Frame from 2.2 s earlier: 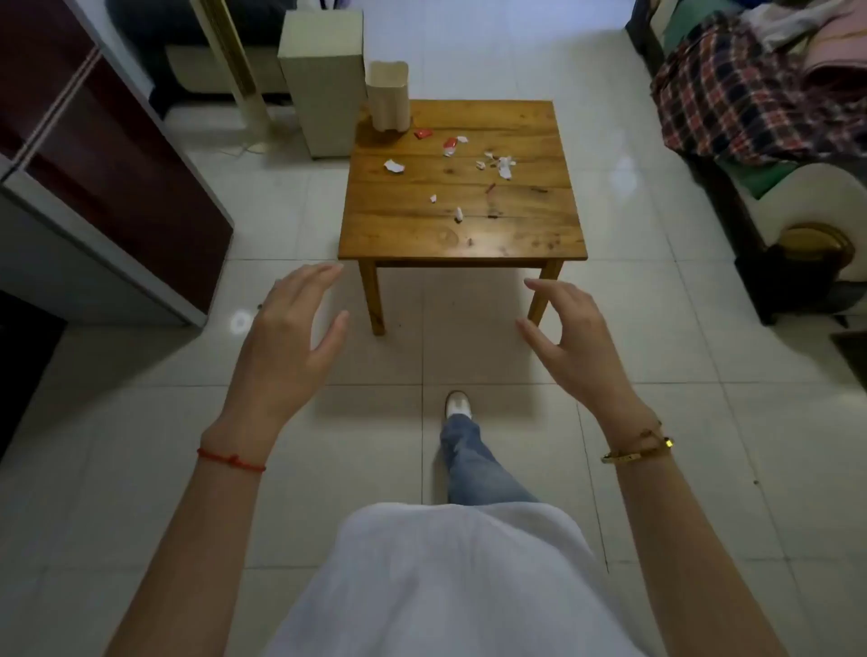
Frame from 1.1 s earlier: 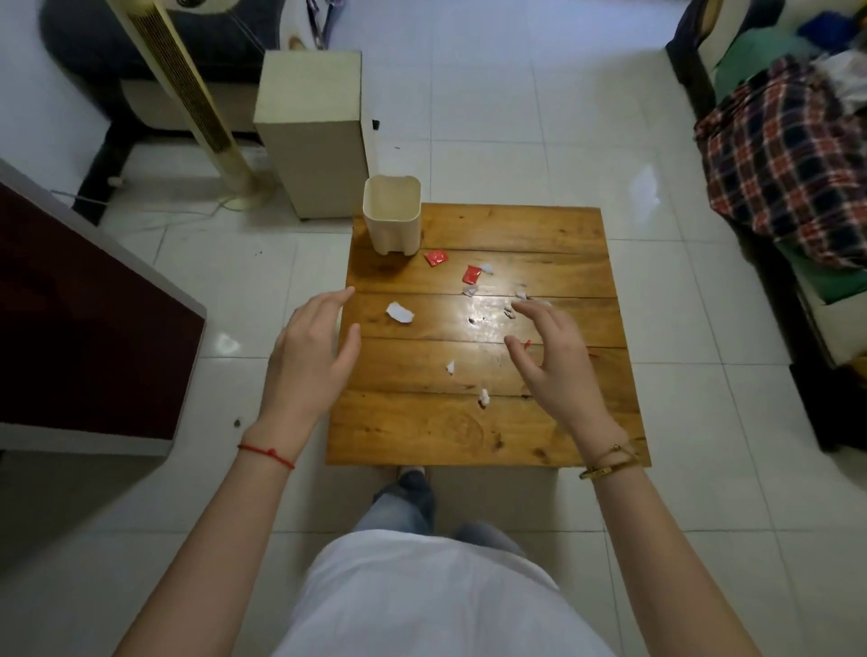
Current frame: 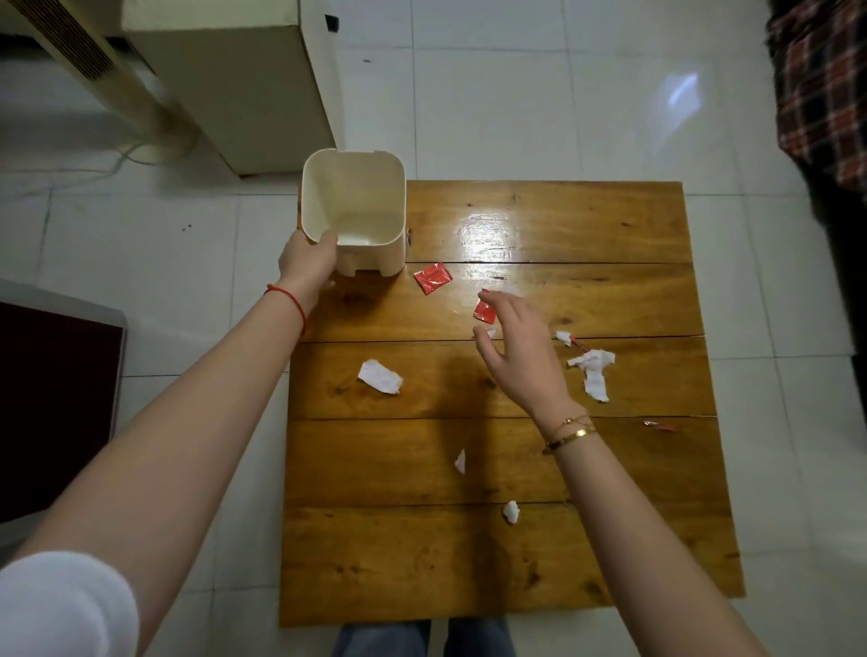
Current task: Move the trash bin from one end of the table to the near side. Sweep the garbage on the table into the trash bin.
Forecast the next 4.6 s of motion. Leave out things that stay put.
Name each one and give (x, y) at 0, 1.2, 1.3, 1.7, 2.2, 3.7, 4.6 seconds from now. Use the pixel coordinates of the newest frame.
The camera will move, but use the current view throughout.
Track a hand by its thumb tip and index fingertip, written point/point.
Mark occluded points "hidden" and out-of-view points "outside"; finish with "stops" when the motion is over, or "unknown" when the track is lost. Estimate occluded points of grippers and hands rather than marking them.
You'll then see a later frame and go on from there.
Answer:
cream plastic trash bin: (355, 210) (475, 622) (483, 653) outside outside outside outside
small white paper wad: (511, 512) (511, 512) (511, 512) (511, 512) (488, 487) (636, 411) (636, 411)
left hand: (328, 233)/(321, 233) outside outside outside outside outside outside
right hand: (479, 328)/(482, 297) (567, 561)/(562, 517) (564, 571)/(557, 526) (519, 567)/(512, 518) (507, 569)/(501, 523) (458, 503)/(452, 457) outside/(512, 653)

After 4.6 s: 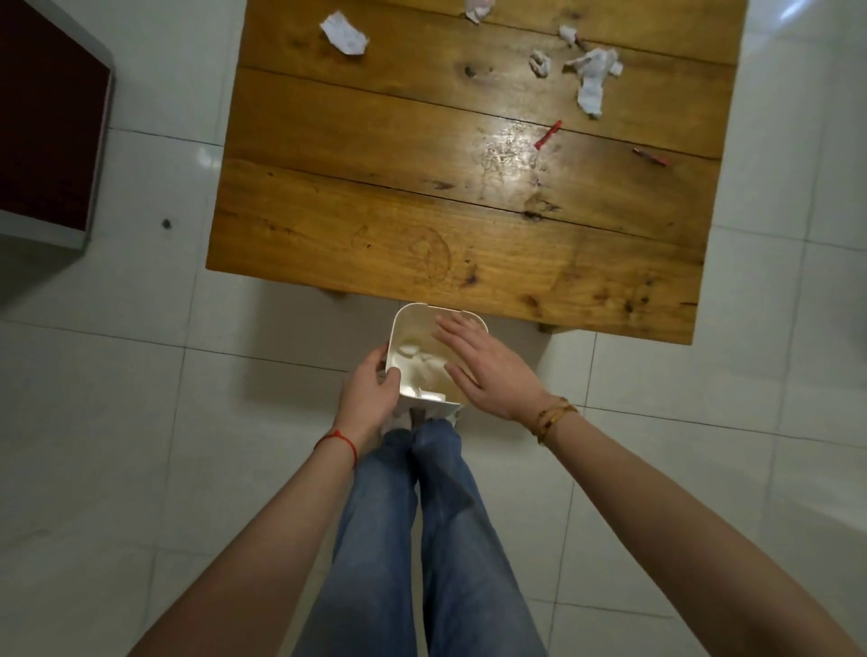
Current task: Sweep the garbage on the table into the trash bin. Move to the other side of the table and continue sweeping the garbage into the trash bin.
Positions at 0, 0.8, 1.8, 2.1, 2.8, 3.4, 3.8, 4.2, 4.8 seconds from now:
cream plastic trash bin: (431, 358) (595, 406) outside outside outside outside (786, 141) (778, 136) (763, 149)
red and silver wrapper strip: (652, 157) (652, 157) (652, 157) (652, 157) (652, 157) (652, 157) (654, 152) (687, 158) (763, 116)
left hand: (395, 371)/(403, 352) (547, 402)/(523, 358) outside outside outside outside/(850, 153) (802, 181)/(753, 190) (791, 179)/(744, 187) (783, 170)/(744, 183)
right hand: (446, 362)/(437, 329) (661, 417)/(675, 364) outside outside outside outside/(808, 10) (711, 126)/(666, 136) (724, 130)/(686, 149) (777, 111)/(748, 136)

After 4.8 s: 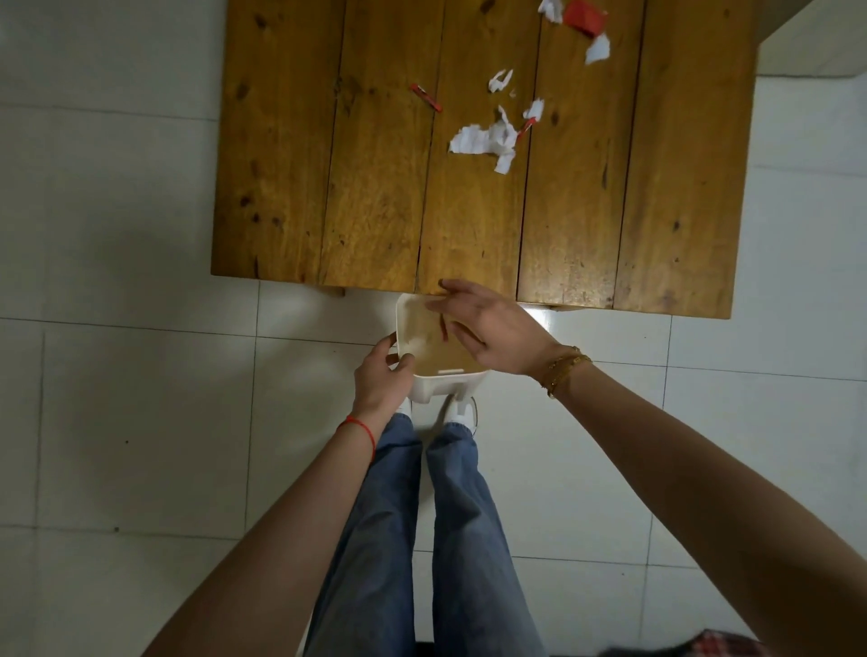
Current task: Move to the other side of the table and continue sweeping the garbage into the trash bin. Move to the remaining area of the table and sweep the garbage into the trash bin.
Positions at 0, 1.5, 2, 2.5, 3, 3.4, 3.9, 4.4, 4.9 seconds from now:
cream plastic trash bin: (436, 345) (455, 338) (457, 335) (453, 335) (433, 341) (441, 351) (474, 372) (684, 459) outside
thin red wrapper strip: (427, 98) (427, 98) (427, 98) (396, 123) (561, 175) (622, 195) stops
curled white paper scrap: (500, 81) (500, 81) (500, 81) (404, 112) hidden hidden hidden hidden hidden
left hand: (408, 358)/(406, 339) (415, 353)/(413, 332) (419, 348)/(411, 325) (413, 348)/(406, 325) (404, 359)/(400, 337) (407, 375)/(400, 351) (417, 385)/(408, 348) (633, 462)/(583, 369) outside
right hand: (458, 324)/(434, 303) (487, 255)/(479, 213) (487, 122)/(506, 71) (411, 154)/(409, 114) (450, 351)/(428, 315) (472, 347)/(457, 325) (548, 394)/(540, 353) (809, 513)/(813, 442) outside

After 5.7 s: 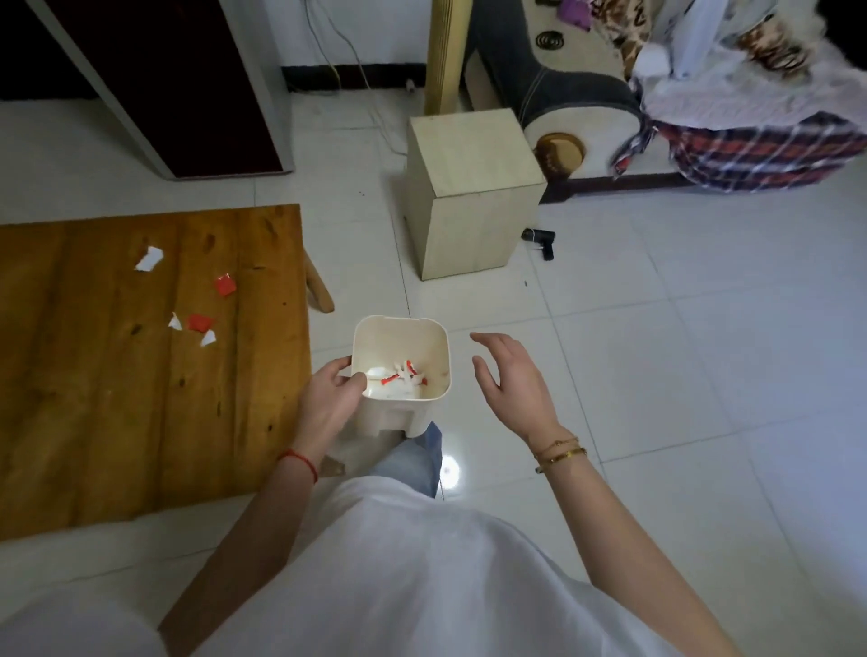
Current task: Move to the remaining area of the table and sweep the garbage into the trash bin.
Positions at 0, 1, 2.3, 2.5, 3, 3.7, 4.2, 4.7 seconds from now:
cream plastic trash bin: (400, 366) (346, 220) (330, 295) (325, 297) (326, 306) (324, 305) (324, 305) (332, 305)
red square wrapper: (225, 284) (225, 284) (226, 293) (239, 300) (353, 321) stops
red square wrapper: (201, 324) (201, 324) (201, 324) (201, 324) (201, 324) (193, 321) (225, 295) (242, 282)
small white paper scrap: (207, 339) (207, 339) (207, 339) (207, 339) (207, 339) (207, 339) (274, 332) hidden
left hand: (360, 378)/(355, 358) (344, 232)/(328, 256) (339, 311)/(327, 325) (333, 311)/(323, 326) (332, 309)/(327, 327) (325, 319)/(323, 336) (326, 317)/(322, 335) (343, 310)/(339, 328)
right hand: (479, 358)/(475, 337) (353, 159)/(338, 158) (244, 283)/(217, 284) (253, 284)/(232, 289) (328, 292)/(319, 303) (199, 319)/(168, 322) (285, 316)/(264, 331) (333, 288)/(316, 302)

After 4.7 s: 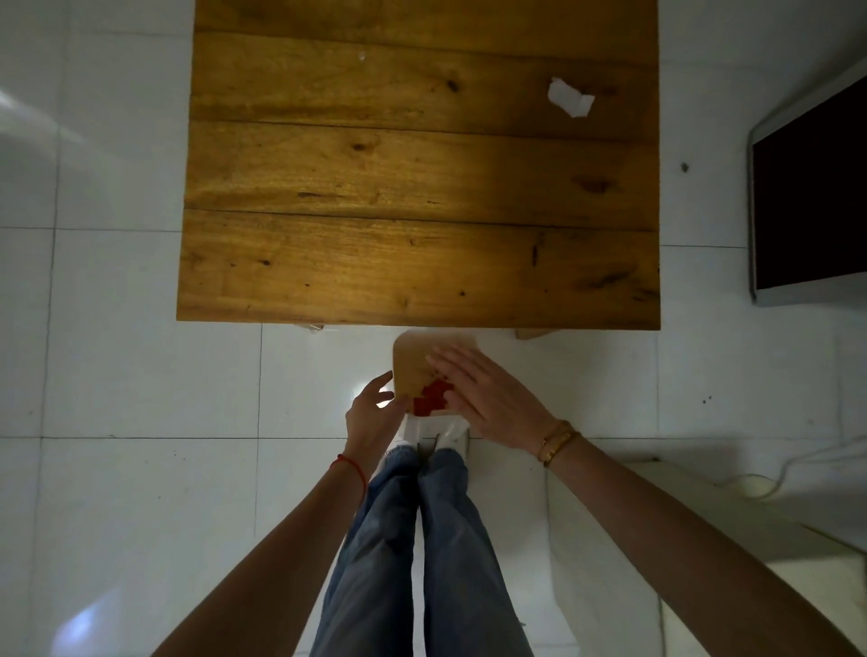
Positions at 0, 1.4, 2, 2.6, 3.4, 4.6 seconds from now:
cream plastic trash bin: (431, 377) (846, 351) outside outside outside (701, 99)
flat white paper piece: (570, 98) (570, 98) (570, 98) (570, 98) (570, 98) (572, 74)
left hand: (411, 398)/(395, 381) (785, 369)/(737, 306) outside outside outside (726, 114)/(689, 147)
right hand: (447, 389)/(434, 354) outside outside outside outside (609, 77)/(573, 83)

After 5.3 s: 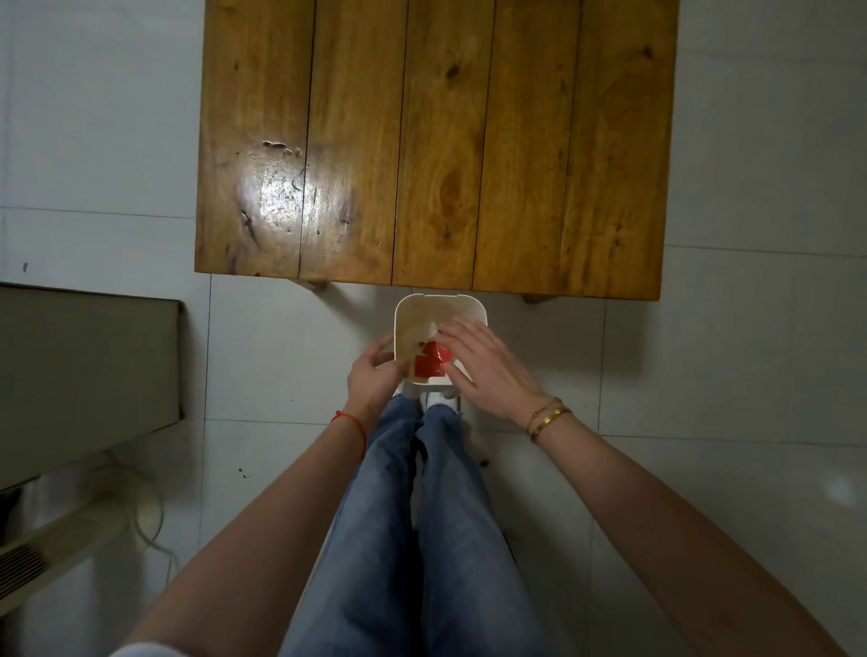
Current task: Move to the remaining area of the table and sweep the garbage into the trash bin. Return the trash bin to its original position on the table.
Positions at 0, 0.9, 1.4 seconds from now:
cream plastic trash bin: (439, 339) (365, 101) (333, 18)
left hand: (413, 361)/(397, 339) (313, 127)/(302, 105) (290, 42)/(276, 29)
right hand: (446, 361)/(438, 333) (420, 114)/(433, 73) (372, 25)/outside

